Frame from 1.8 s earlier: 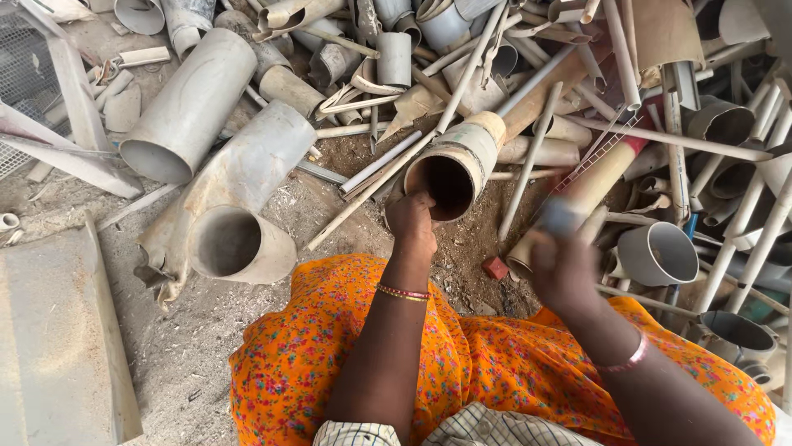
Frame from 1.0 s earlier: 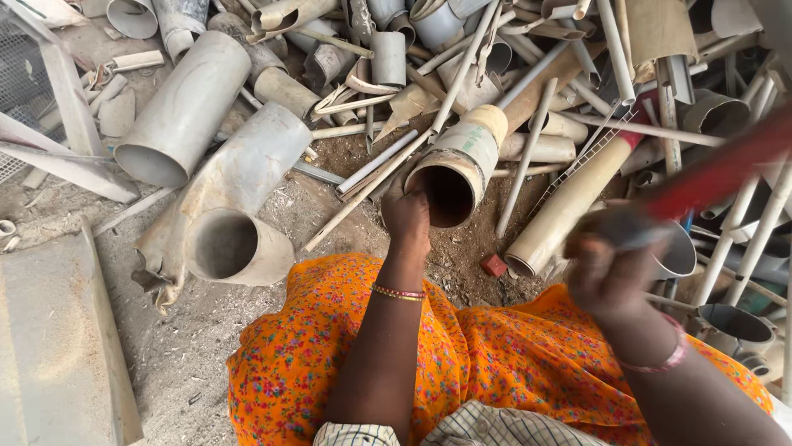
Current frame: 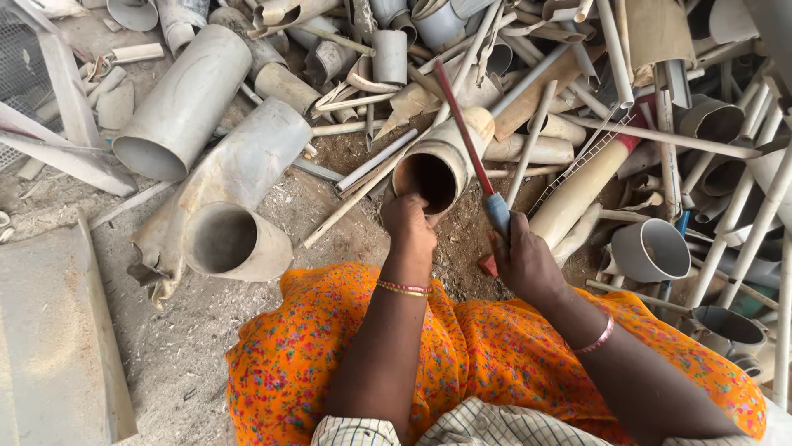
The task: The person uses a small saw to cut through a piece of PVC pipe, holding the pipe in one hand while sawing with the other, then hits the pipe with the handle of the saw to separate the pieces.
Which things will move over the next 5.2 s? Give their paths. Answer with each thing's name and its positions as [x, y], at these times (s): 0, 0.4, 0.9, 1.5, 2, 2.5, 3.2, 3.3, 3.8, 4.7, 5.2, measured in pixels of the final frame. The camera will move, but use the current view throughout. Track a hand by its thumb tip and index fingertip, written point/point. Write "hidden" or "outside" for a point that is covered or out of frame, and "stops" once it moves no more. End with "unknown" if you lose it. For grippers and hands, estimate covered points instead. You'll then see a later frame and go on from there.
cream PVC pipe with coupling: [443, 159] [442, 163] [443, 163] [443, 163] [442, 157] [445, 154] [451, 152] [471, 150] [488, 203] [469, 155] [459, 161]
red-bladed saw with blue handle: [470, 151] [467, 152] [472, 141] [654, 119] [660, 129] [500, 166] [545, 113] [534, 108] [544, 116] [711, 208] [597, 138]
left hand: [426, 202]/[404, 165] [424, 204]/[402, 170] [425, 204]/[407, 172] [428, 198]/[409, 171] [430, 195]/[411, 172] [432, 197]/[412, 171] [443, 202]/[419, 171] [460, 203]/[433, 168] [472, 213]/[463, 171] [444, 202]/[427, 156] [441, 204]/[421, 155]
right hand: [495, 236]/[510, 226] [495, 233]/[510, 224] [494, 229]/[511, 225] [540, 224]/[560, 211] [529, 225]/[547, 209] [493, 223]/[512, 211] [496, 209]/[510, 205] [489, 206]/[513, 199] [523, 203]/[546, 198] [583, 247]/[613, 224] [529, 225]/[557, 204]

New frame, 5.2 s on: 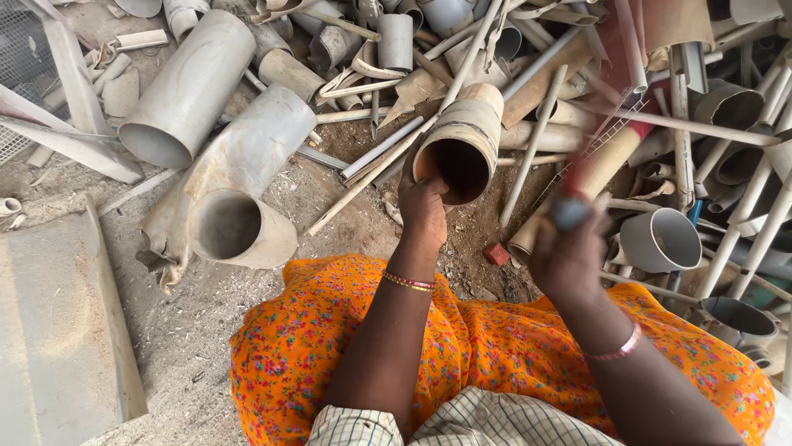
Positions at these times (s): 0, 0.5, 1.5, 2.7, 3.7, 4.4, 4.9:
red-bladed saw with blue handle: [606, 118] [495, 125] [701, 105] [583, 98] [645, 131] [590, 101] [694, 132]
left hand: [444, 189]/[423, 138] [443, 184]/[426, 134] [442, 189]/[417, 145] [440, 187]/[417, 144] [437, 191]/[418, 144] [437, 189]/[408, 155] [444, 185]/[413, 158]
right hand: [534, 210]/[563, 188] [525, 205]/[550, 190] [593, 206]/[618, 192] [554, 214]/[579, 202] [530, 220]/[547, 203] [538, 210]/[559, 206] [563, 211]/[587, 198]

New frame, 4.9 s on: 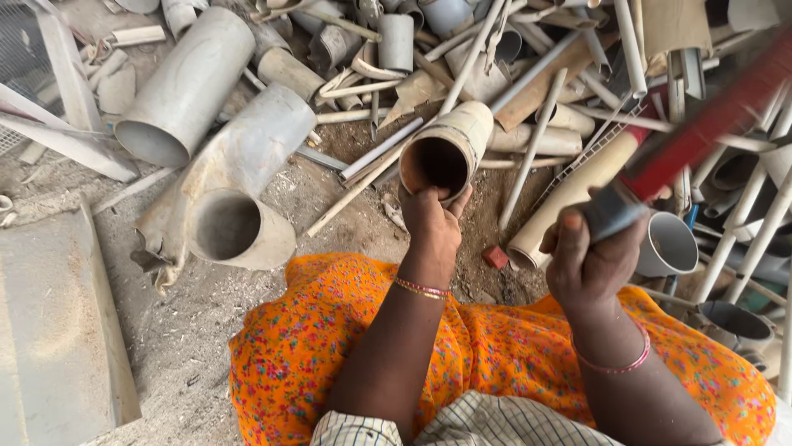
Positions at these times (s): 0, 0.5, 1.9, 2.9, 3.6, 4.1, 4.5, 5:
cream PVC pipe with coupling: [447, 150] [444, 143] [469, 166] [466, 156] [465, 170] [459, 162] [461, 166] [458, 175]
red-bladed saw with blue handle: [693, 134] [665, 146] [716, 185] [478, 153] [636, 156] [477, 154] [475, 169] [476, 157]
left hand: [443, 185]/[412, 158] [442, 188]/[411, 164] [447, 201]/[435, 153] [428, 194]/[434, 145] [426, 194]/[436, 147] [422, 192]/[430, 146] [424, 180]/[436, 152] [423, 182]/[437, 157]
right hand: [564, 212]/[587, 199] [527, 213]/[543, 200] [577, 231]/[604, 214] [510, 236]/[528, 214] [542, 241]/[564, 221] [505, 236]/[522, 223] [507, 237]/[526, 218] [502, 239]/[521, 225]

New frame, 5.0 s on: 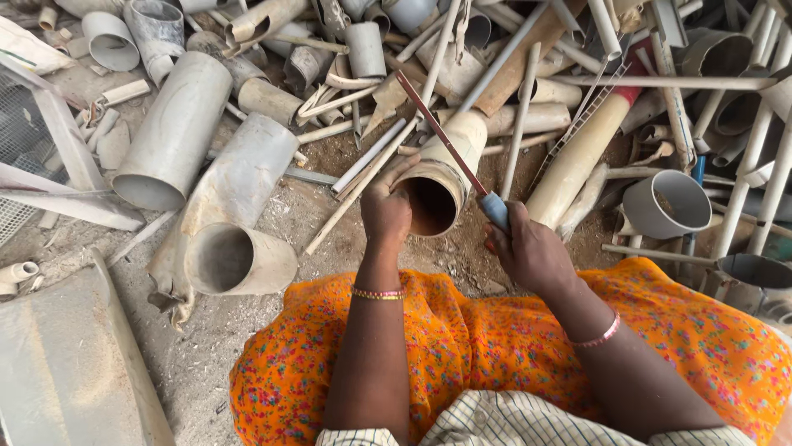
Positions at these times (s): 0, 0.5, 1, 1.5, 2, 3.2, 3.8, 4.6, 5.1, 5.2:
cream PVC pipe with coupling: [441, 171] [437, 163] [435, 162] [480, 210] [454, 176] [438, 165] [433, 163] [436, 162] [433, 168] [433, 161]
red-bladed saw with blue handle: [453, 150] [499, 117] [517, 109] [501, 105] [588, 90] [585, 120] [452, 149] [450, 146] [459, 150] [517, 116]
left hand: [406, 183]/[416, 156] [398, 186]/[411, 155] [418, 198]/[400, 166] [472, 216]/[449, 193] [433, 210]/[421, 165] [412, 185]/[417, 152] [408, 181]/[410, 151] [403, 188]/[413, 155] stops
right hand: [491, 228]/[510, 211] [512, 221]/[532, 214] [480, 216]/[499, 207] [508, 212]/[518, 193] [539, 188]/[557, 181] [537, 219]/[556, 204] [491, 222]/[511, 212] [493, 227]/[512, 211] [495, 226]/[514, 210] [518, 221]/[539, 209]

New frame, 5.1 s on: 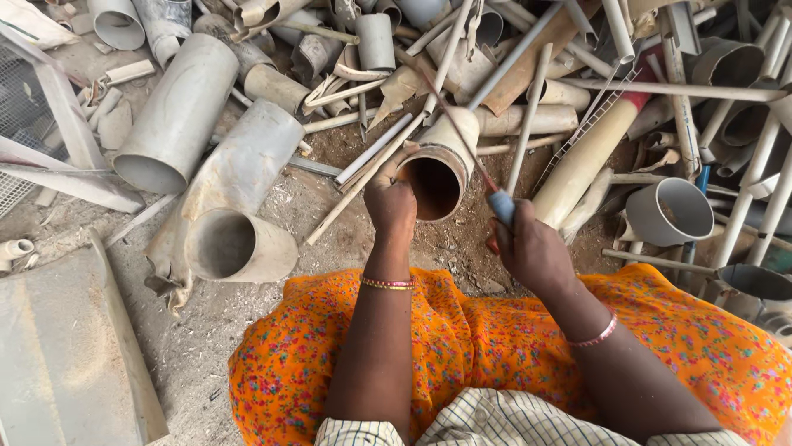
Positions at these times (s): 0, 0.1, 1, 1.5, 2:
cream PVC pipe with coupling: [438, 162] [438, 155] [424, 151] [420, 144] [421, 141]
red-bladed saw with blue handle: [465, 145] [526, 113] [637, 116] [535, 131] [468, 130]
left hand: [405, 180]/[416, 143] [405, 182]/[415, 145] [410, 181]/[386, 147] [415, 184]/[385, 148] [415, 182]/[384, 141]
right hand: [498, 223]/[518, 207] [522, 219]/[543, 207] [529, 207]/[550, 197] [490, 215]/[509, 204] [478, 212]/[496, 203]

